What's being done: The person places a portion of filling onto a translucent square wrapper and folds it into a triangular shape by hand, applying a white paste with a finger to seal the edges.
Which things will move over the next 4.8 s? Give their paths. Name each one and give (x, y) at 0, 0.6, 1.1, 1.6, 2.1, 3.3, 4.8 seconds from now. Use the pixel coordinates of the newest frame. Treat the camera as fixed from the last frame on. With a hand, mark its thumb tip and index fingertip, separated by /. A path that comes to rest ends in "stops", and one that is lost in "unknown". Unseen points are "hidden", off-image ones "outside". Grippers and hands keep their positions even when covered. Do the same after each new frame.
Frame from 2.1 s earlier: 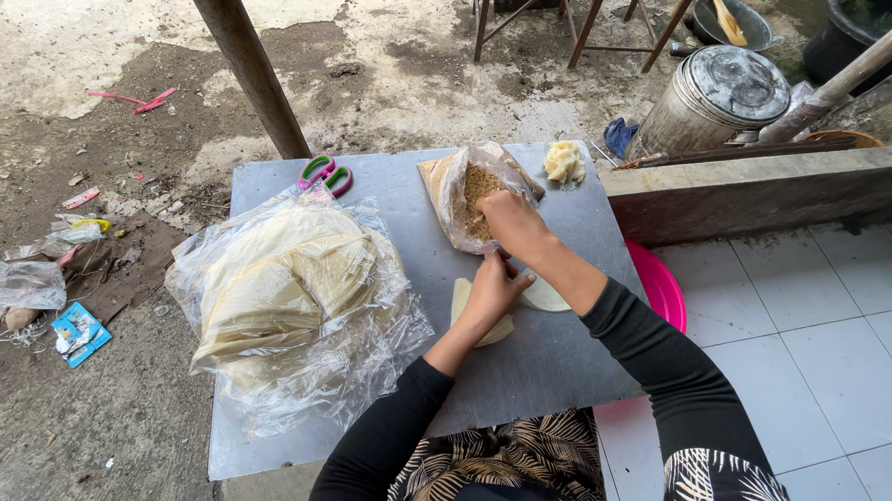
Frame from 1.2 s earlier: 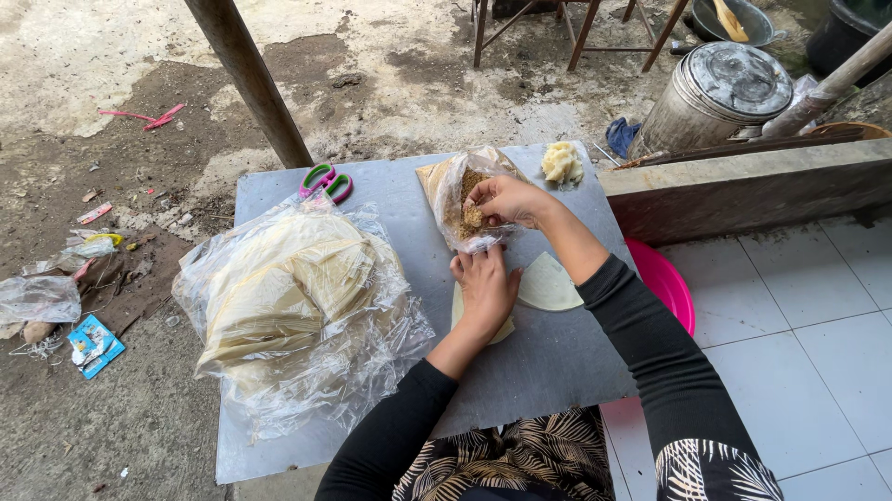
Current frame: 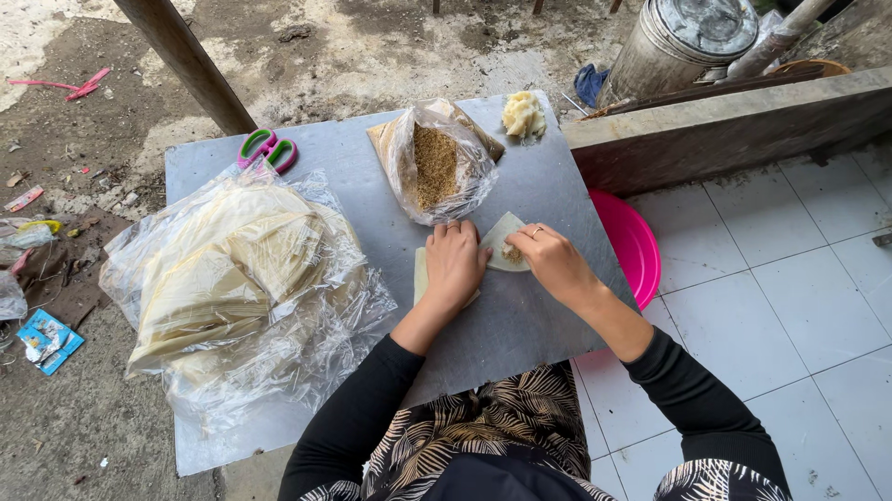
thin pastry wrapper: (505, 242) (505, 242) (505, 242) (518, 241) (515, 237) (511, 234) (506, 224)
small wrapper scrap scoop: (511, 250) (465, 178) (430, 185) stops
left hand: (488, 251)/(471, 238) (492, 252)/(480, 242) (496, 255)/(487, 241) (506, 266)/(498, 235) (503, 269)/(507, 255) (500, 240)/(498, 237) (504, 231)/(496, 229)
right hand: (524, 246)/(513, 238) (470, 170)/(459, 158) (477, 180)/(467, 167) (539, 251)/(551, 244) (526, 254)/(527, 241) (515, 260)/(516, 243) (512, 232)/(516, 226)

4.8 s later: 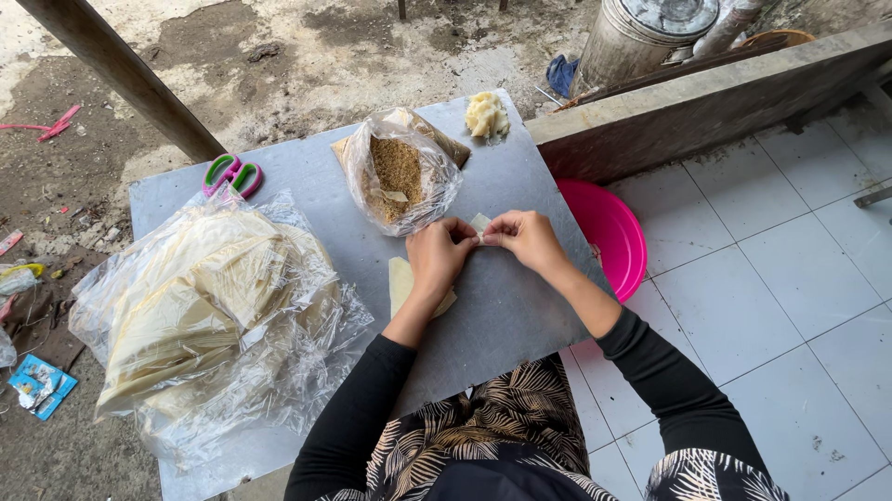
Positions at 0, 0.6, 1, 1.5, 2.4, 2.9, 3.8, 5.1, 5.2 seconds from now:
thin pastry wrapper: (479, 231) (482, 231) (484, 233) (473, 218) (613, 251) hidden hidden hidden hidden
small stack of triangular wrappers: (403, 284) (403, 284) (403, 284) (403, 284) (441, 288) (442, 278) (428, 267) (432, 262) (432, 262)
left hand: (477, 239)/(470, 236) (477, 235)/(471, 234) (476, 231)/(474, 230) (456, 233)/(461, 217) (430, 270)/(423, 262) (429, 272)/(432, 233) (423, 261)/(430, 231) (440, 287)/(442, 231) (440, 290)/(442, 231)
right hand: (487, 238)/(490, 231) (489, 236)/(492, 228) (490, 227)/(491, 220) (498, 223)/(483, 197) (606, 198)/(609, 195) (458, 248)/(457, 236) (440, 295)/(438, 285) (442, 278)/(446, 274) (443, 278)/(447, 276)

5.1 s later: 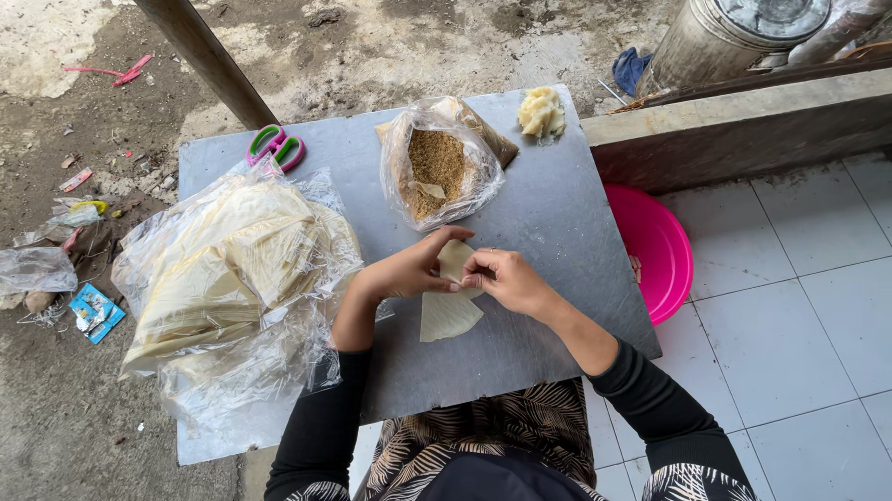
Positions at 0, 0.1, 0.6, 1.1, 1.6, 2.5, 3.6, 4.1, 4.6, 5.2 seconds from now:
thin pastry wrapper: hidden hidden (460, 260) (463, 256) (483, 243) (505, 256) stops
left hand: (460, 292)/(470, 233) (459, 296)/(470, 234) (446, 293)/(476, 229) (441, 284)/(477, 230) (455, 280)/(471, 224) (511, 269)/(489, 254) (511, 262)/(497, 261) (496, 262)/(486, 247) stops
right hand: (463, 282)/(468, 278) (465, 282)/(469, 280) (459, 293)/(466, 279) (458, 282)/(463, 267) (492, 238)/(491, 241) (569, 151)/(552, 123) (571, 162)/(542, 145) (556, 231)/(520, 218) (538, 234)/(524, 218) (542, 238)/(511, 219)

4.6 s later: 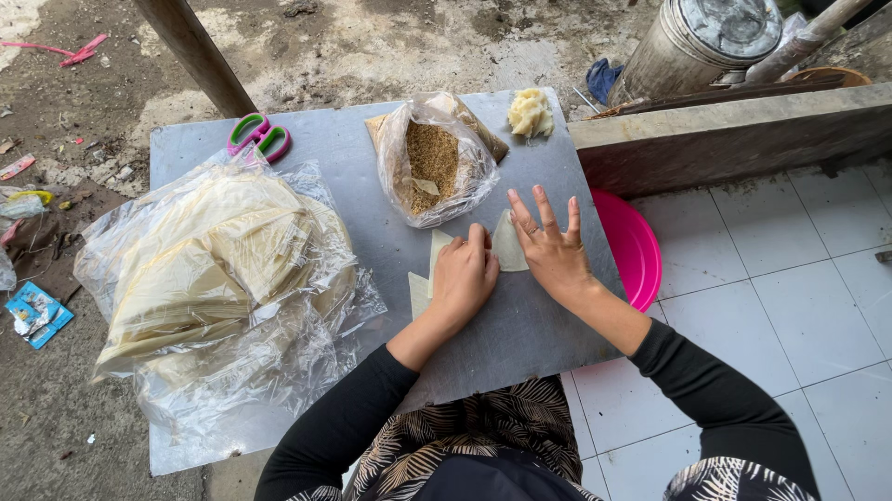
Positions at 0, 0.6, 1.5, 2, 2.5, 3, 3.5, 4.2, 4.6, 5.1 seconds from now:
small wrapper scrap scoop: (425, 186) (425, 186) (425, 186) (426, 191) (423, 199) (450, 186) (504, 253) (533, 237) (432, 183) (424, 197)
left hand: (492, 256)/(484, 243) (492, 257)/(485, 243) (492, 260)/(485, 248) (492, 261)/(486, 261) (490, 261)/(486, 258) (492, 263)/(485, 245) stops
right hand: (531, 232)/(518, 216) (535, 236)/(505, 217) (528, 214)/(514, 203) (417, 206)/(418, 175) (425, 199)/(416, 188) (448, 188)/(446, 176) (525, 262)/(508, 240) (533, 236)/(529, 231) (431, 186)/(429, 175) (436, 168)/(423, 159)

